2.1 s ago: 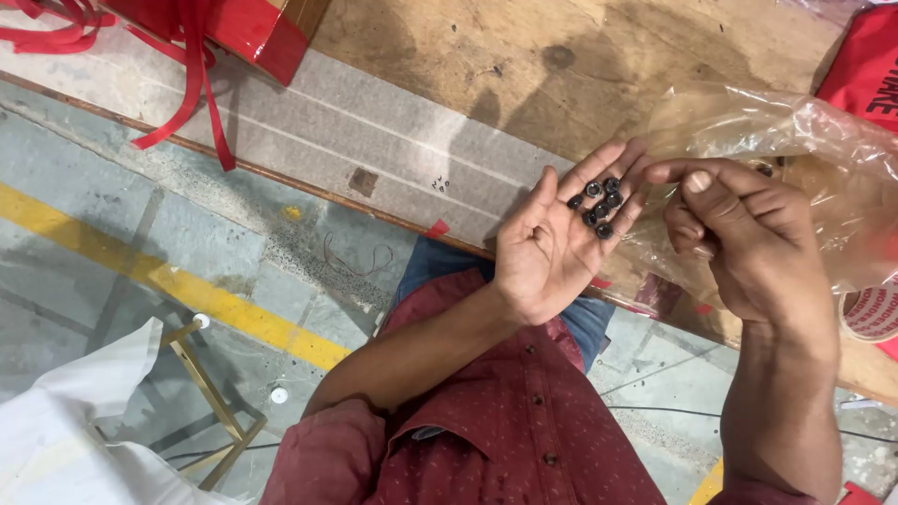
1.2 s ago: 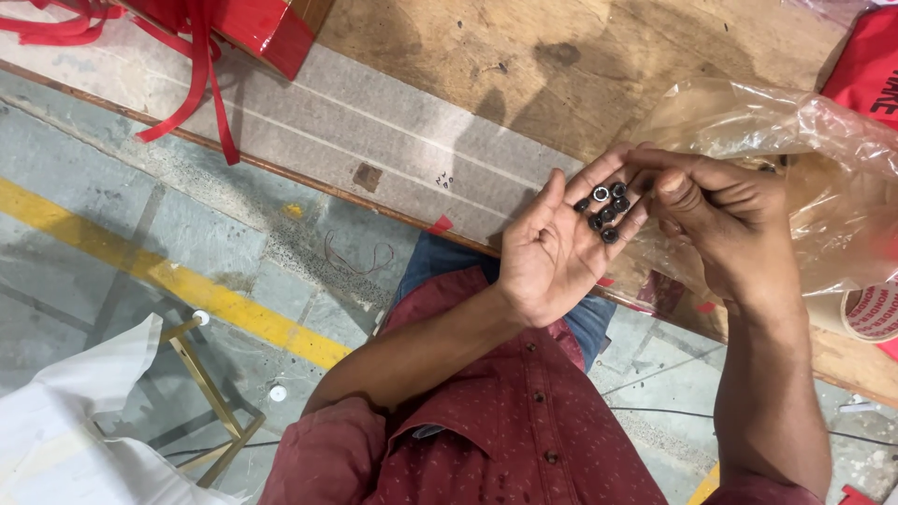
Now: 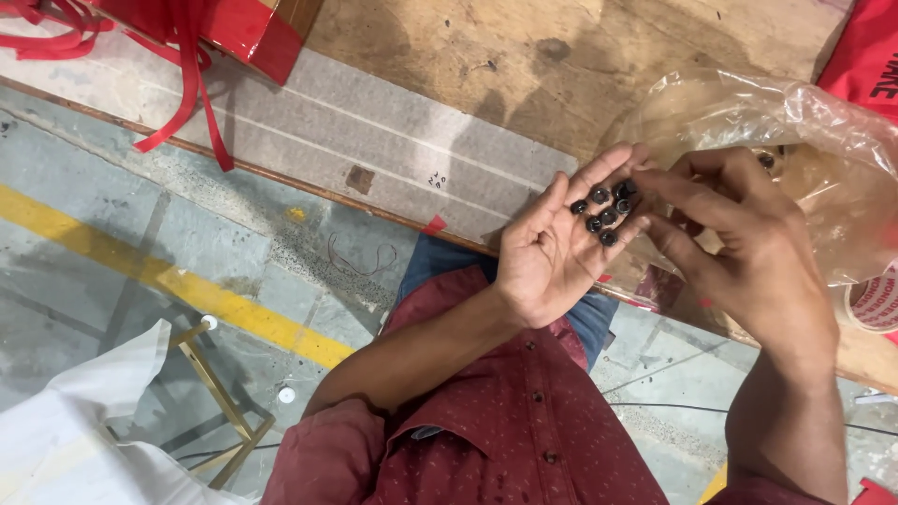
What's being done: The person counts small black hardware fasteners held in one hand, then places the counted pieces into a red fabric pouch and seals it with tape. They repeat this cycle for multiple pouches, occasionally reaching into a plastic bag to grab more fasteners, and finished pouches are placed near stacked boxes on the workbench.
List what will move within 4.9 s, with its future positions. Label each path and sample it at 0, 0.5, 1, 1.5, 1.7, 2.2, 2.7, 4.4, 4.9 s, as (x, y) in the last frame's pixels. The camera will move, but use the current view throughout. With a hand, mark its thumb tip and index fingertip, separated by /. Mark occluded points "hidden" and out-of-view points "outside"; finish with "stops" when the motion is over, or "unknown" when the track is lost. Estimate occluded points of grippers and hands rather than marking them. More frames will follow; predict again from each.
handful of small black nuts: (605, 209) (606, 214) (605, 214) (604, 214) (603, 213) (604, 212) (605, 209) (679, 214) (672, 213)
right hand: (647, 238)/(641, 190) (630, 231)/(629, 183) (635, 240)/(634, 184) (631, 227)/(633, 181) (629, 223)/(632, 182) (631, 219)/(634, 177) (629, 215)/(638, 169) (713, 188)/(694, 178) (702, 187)/(679, 178)

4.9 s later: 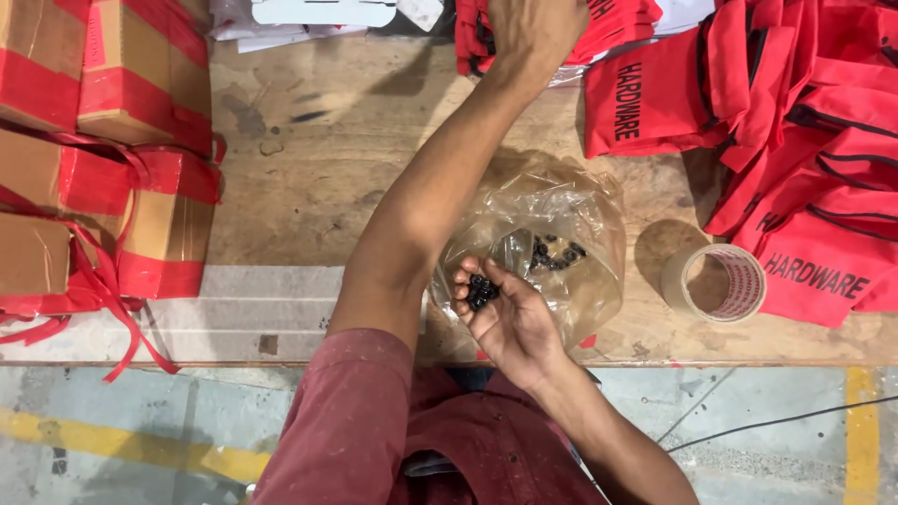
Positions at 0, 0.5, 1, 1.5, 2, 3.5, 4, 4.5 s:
handful of small black nuts: (480, 292) (477, 300) hidden hidden hidden hidden (334, 254) hidden
red fabric HARDWARE pouch: hidden hidden (449, 103) (361, 273) (366, 246) (326, 242) (322, 206) (360, 188)
right hand: (493, 263)/(469, 266) (491, 269)/(468, 273) (470, 284)/(446, 290) (357, 291)/(351, 275) (348, 303)/(350, 288) (364, 261)/(366, 270) (333, 238)/(310, 230) (349, 219)/(326, 207)

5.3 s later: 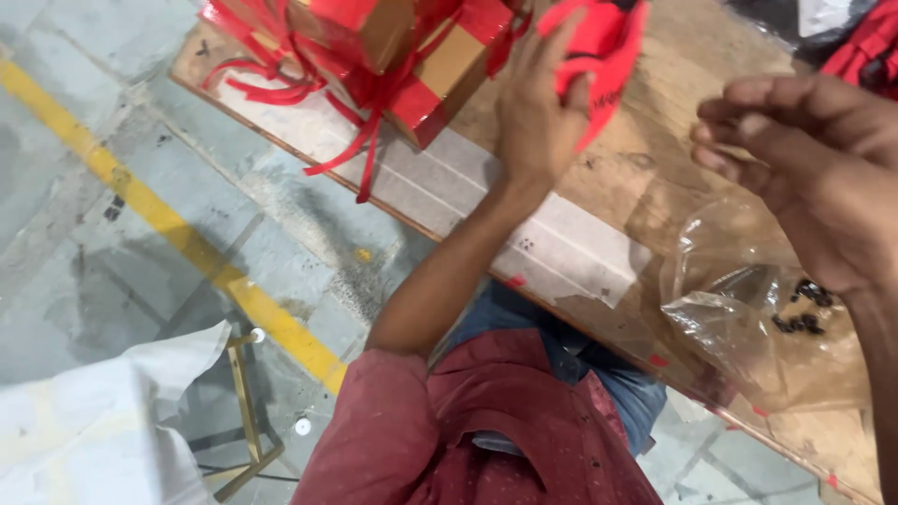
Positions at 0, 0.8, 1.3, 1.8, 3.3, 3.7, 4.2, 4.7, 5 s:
handful of small black nuts: hidden hidden hidden hidden hidden outside (715, 287) (672, 296) (669, 292)
red fabric HARDWARE pouch: (600, 63) (561, 137) stops
clear plastic bag of fasteners: (772, 295) (772, 295) (883, 336) (891, 291) outside (888, 303) stops
left hand: (584, 78)/(579, 15) (661, 290)/(693, 230) (740, 308)/(796, 236) (800, 310)/(820, 222) (707, 289)/(728, 239) (711, 291)/(710, 245) (661, 267)/(699, 270) (642, 265)/(690, 259) (646, 259)/(700, 241)
right hand: (753, 119)/(737, 92) (821, 342)/(816, 305) (819, 337)/(811, 278) (820, 335)/(840, 293) (862, 298)/(850, 306) outside (743, 273)/(742, 251) (750, 264)/(741, 244) (798, 264)/(776, 253)

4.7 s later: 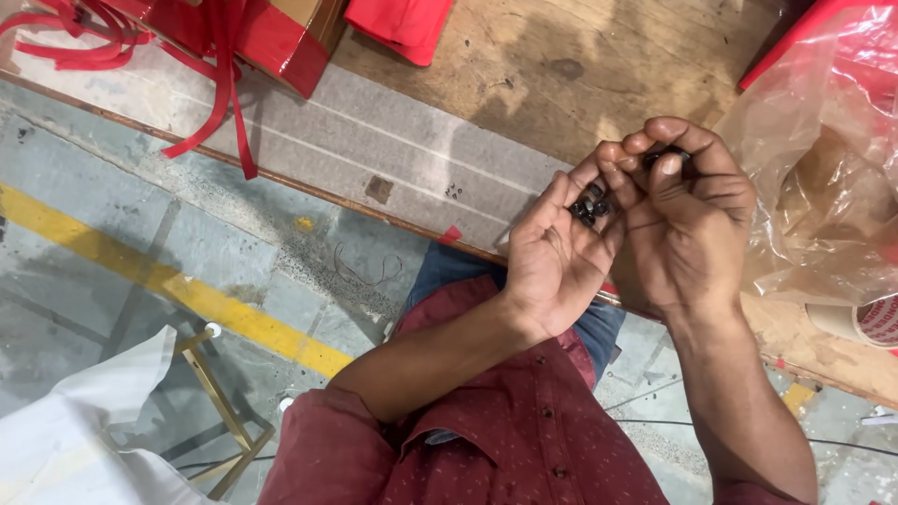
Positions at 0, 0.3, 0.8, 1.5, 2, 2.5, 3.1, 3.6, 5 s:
left hand: (555, 176)/(605, 158) (556, 169)/(614, 135) (576, 182)/(611, 136) (549, 167)/(613, 137) (549, 171)/(613, 153) (549, 173)/(608, 154) (565, 181)/(620, 149) (558, 177)/(617, 147) (560, 183)/(617, 154)
right hand: (667, 153)/(655, 131) (717, 142)/(694, 134) (713, 161)/(675, 145) (661, 186)/(629, 191) (624, 207)/(610, 165) (659, 178)/(626, 164) (623, 235)/(598, 209) (635, 236)/(613, 216) (669, 211)/(649, 188)

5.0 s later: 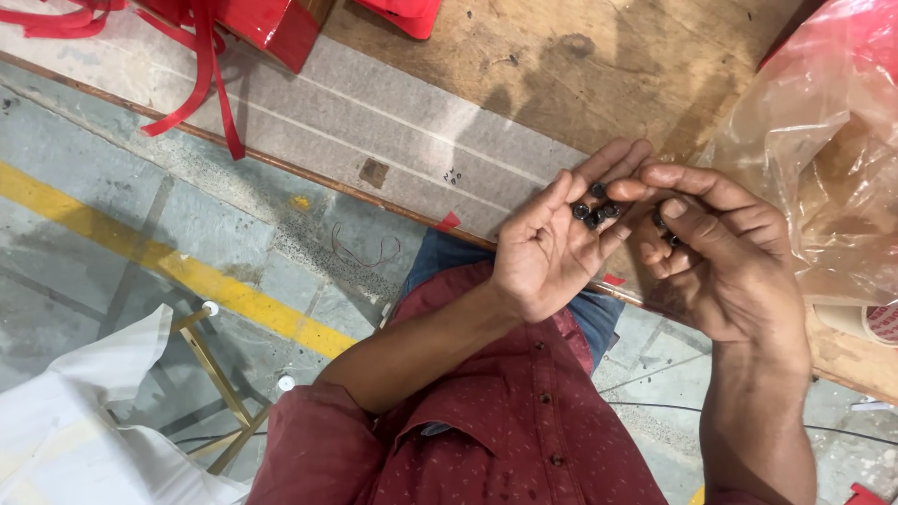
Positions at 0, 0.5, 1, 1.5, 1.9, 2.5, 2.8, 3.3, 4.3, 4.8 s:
left hand: (562, 173)/(624, 141) (560, 178)/(616, 167) (567, 180)/(627, 161) (600, 210)/(632, 156) (575, 189)/(627, 150) (579, 186)/(638, 152) (574, 182)/(637, 146) (568, 174)/(640, 143) (557, 167)/(634, 137) (553, 163)/(634, 136)
right hand: (678, 206)/(657, 181) (665, 214)/(650, 165) (707, 198)/(682, 157) (799, 195)/(787, 170) (817, 243)/(797, 216) (616, 243)/(626, 209) (626, 231)/(642, 208) (619, 242)/(637, 217) (608, 258)/(610, 237) (603, 270)/(596, 247)

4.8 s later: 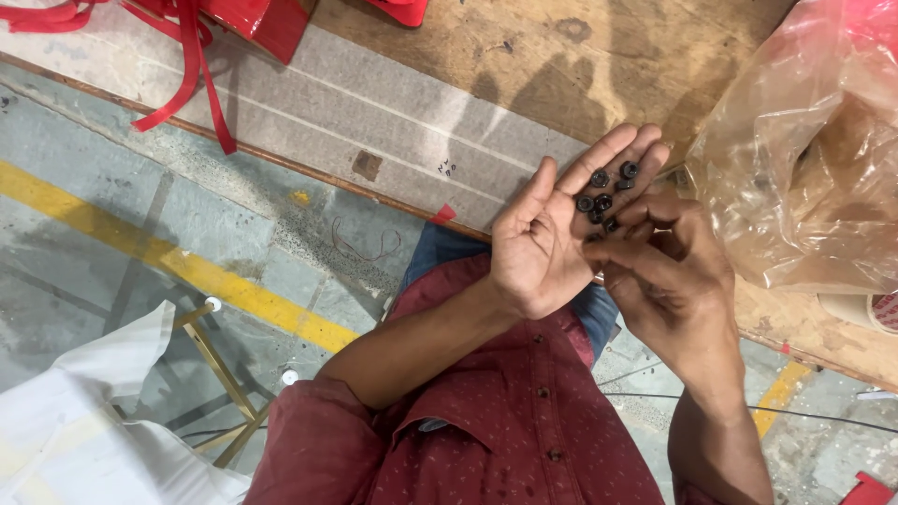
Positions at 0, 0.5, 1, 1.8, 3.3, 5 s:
handful of small black nuts: (605, 198) (603, 206) (608, 200) (609, 200) (605, 203) (595, 254)
left hand: (549, 156)/(632, 126) (552, 159)/(636, 135) (549, 157)/(636, 130) (549, 156)/(639, 129) (553, 160)/(633, 123) outside
right hand: (601, 264)/(593, 240) (610, 229)/(614, 198) (618, 249)/(606, 222) (621, 253)/(600, 232) (718, 215)/(673, 173) (614, 231)/(589, 225)

